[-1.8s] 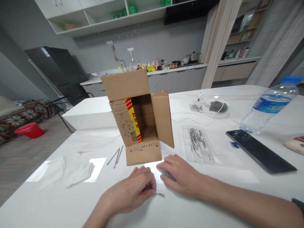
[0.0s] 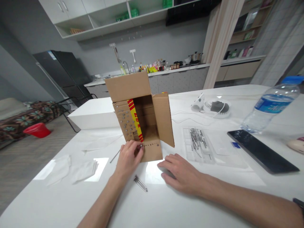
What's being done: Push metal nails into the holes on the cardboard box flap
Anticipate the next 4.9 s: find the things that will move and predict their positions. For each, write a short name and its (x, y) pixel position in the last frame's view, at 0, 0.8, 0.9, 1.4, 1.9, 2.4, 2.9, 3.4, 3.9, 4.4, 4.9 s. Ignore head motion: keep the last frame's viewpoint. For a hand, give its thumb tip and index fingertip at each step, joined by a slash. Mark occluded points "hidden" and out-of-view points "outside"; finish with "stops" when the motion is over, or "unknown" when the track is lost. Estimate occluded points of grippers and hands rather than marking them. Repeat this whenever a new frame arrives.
metal nail: (142, 183) (142, 183) (142, 183) (142, 183) (142, 183) (148, 174) (148, 170) (151, 165) (151, 153) (141, 145) (140, 146)
metal nail: hidden hidden hidden hidden hidden (149, 176) (148, 174) (153, 166) (152, 162) stops
metal nail: (141, 186) (141, 186) (141, 186) (141, 186) (141, 186) (141, 186) (146, 174) (149, 168) (152, 163) stops
left hand: (142, 147)/(142, 147) (140, 152)/(140, 151) (141, 152)/(142, 152) (141, 152)/(144, 149) (134, 173)/(145, 168) (140, 174)/(142, 175) (137, 176)/(145, 170) (147, 163)/(148, 168) (145, 155)/(145, 158) (138, 147)/(138, 147) (136, 147)/(137, 148)

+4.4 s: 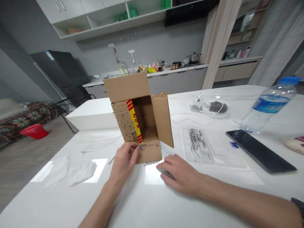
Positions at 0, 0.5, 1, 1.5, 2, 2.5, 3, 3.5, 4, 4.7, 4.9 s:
metal nail: (151, 162) (151, 162) (151, 162) (151, 162) (151, 162) (152, 163) (154, 162) (153, 161) (143, 147) stops
left hand: (137, 148)/(137, 148) (135, 148)/(136, 149) (138, 148)/(139, 147) (138, 148)/(139, 148) (144, 154)/(145, 155) (148, 163)/(149, 165) (150, 162)/(149, 166) (148, 159)/(148, 162) (139, 150)/(140, 149) (140, 147)/(142, 145) (141, 147)/(143, 145)

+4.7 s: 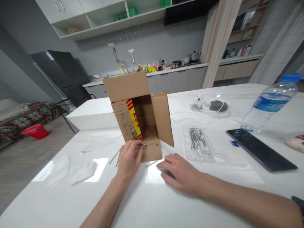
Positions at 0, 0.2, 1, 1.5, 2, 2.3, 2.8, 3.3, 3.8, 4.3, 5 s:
metal nail: (152, 164) (152, 164) (152, 164) (152, 164) (152, 164) (152, 164) (152, 164) (152, 164) (154, 162) (151, 150) (145, 144)
left hand: (140, 146)/(142, 144) (141, 146)/(143, 144) (146, 147)/(148, 142) (145, 146)/(146, 146) (145, 149)/(146, 148) (145, 149)/(146, 146) (144, 151)/(147, 149) (147, 154)/(148, 156) (150, 162)/(149, 165) (145, 152)/(146, 155) (143, 145)/(145, 143)

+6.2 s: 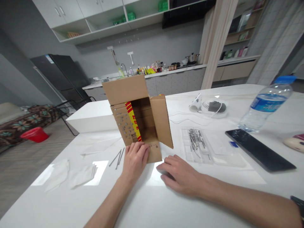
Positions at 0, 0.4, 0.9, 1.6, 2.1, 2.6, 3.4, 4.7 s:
left hand: (147, 148)/(148, 148) (147, 151)/(149, 149) (141, 151)/(143, 150) (133, 152)/(135, 152) (136, 153)/(139, 150) (134, 153)/(137, 150) (129, 154)/(128, 153) (134, 153)/(134, 154)

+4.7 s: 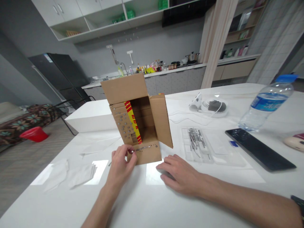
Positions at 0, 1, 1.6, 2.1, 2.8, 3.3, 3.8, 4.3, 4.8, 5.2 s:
metal nail: (132, 151) (158, 163) (155, 165) stops
metal nail: hidden hidden hidden hidden (134, 151) (150, 159) (156, 166) stops
left hand: (133, 153)/(133, 154) (151, 164)/(153, 166) (138, 153)/(139, 152) (136, 152)/(134, 150) (136, 151)/(134, 154) (145, 159)/(146, 161) (148, 161)/(149, 164) (137, 152)/(138, 147) (138, 152)/(140, 148) (139, 153)/(141, 150)

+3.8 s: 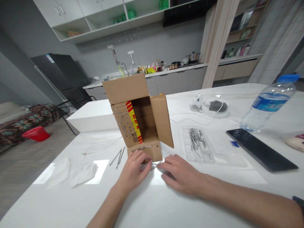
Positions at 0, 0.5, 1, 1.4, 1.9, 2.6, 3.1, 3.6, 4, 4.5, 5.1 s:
left hand: (149, 161)/(150, 164) (138, 152)/(139, 147) (139, 152)/(140, 147) (140, 153)/(142, 150) (139, 153)/(141, 151) (138, 153)/(138, 155) (139, 153)/(140, 155) (140, 154)/(140, 157) (141, 154)/(141, 157) stops

